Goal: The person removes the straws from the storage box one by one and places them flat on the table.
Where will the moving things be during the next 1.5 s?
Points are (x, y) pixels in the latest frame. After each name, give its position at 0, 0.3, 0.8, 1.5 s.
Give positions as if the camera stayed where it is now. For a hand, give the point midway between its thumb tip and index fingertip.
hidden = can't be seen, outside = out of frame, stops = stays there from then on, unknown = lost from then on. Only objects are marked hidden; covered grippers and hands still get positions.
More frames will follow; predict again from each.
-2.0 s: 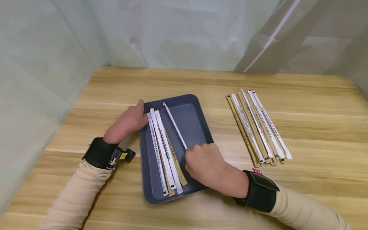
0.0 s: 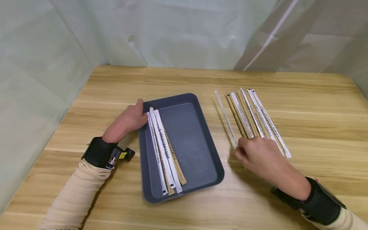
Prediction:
white paper-wrapped straw: (227, 121) (229, 120) (231, 118) (243, 119)
right hand: (236, 153) (238, 151) (240, 148) (246, 144)

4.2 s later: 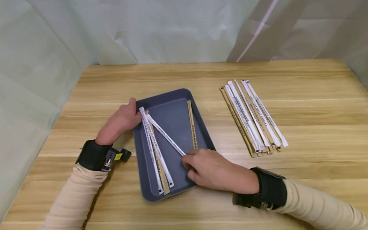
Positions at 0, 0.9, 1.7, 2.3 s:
white paper-wrapped straw: (168, 139) (193, 117) (223, 107) (233, 105)
right hand: (184, 171) (202, 155) (227, 145) (236, 140)

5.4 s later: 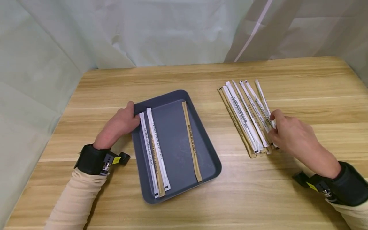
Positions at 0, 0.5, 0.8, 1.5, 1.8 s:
white paper-wrapped straw: (266, 107) (264, 106) (265, 99) (260, 108) (262, 109)
right hand: (268, 124) (270, 119) (270, 118) (260, 126) (237, 134)

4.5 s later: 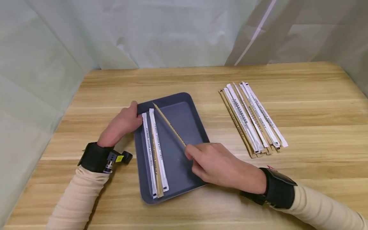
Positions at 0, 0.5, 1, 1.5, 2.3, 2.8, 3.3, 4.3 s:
brown paper-wrapped straw: (172, 128) (182, 125) (196, 121) (207, 118) (206, 121) stops
right hand: (188, 161) (198, 160) (209, 156) (219, 153) (217, 155) (217, 155) stops

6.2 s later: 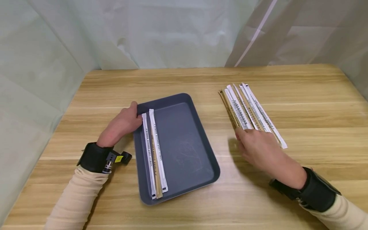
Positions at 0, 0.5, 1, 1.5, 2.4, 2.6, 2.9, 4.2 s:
brown paper-wrapped straw: (231, 117) (228, 125) stops
white paper-wrapped straw: (158, 149) (158, 149) (158, 149) (163, 144) (162, 128) (165, 126) (169, 124) (212, 105)
brown paper-wrapped straw: (155, 156) (155, 156) (155, 156) (158, 149) (159, 155) stops
right hand: (234, 140) (225, 148) (170, 175) (158, 186) (175, 167) (178, 166) (184, 164) (219, 148)

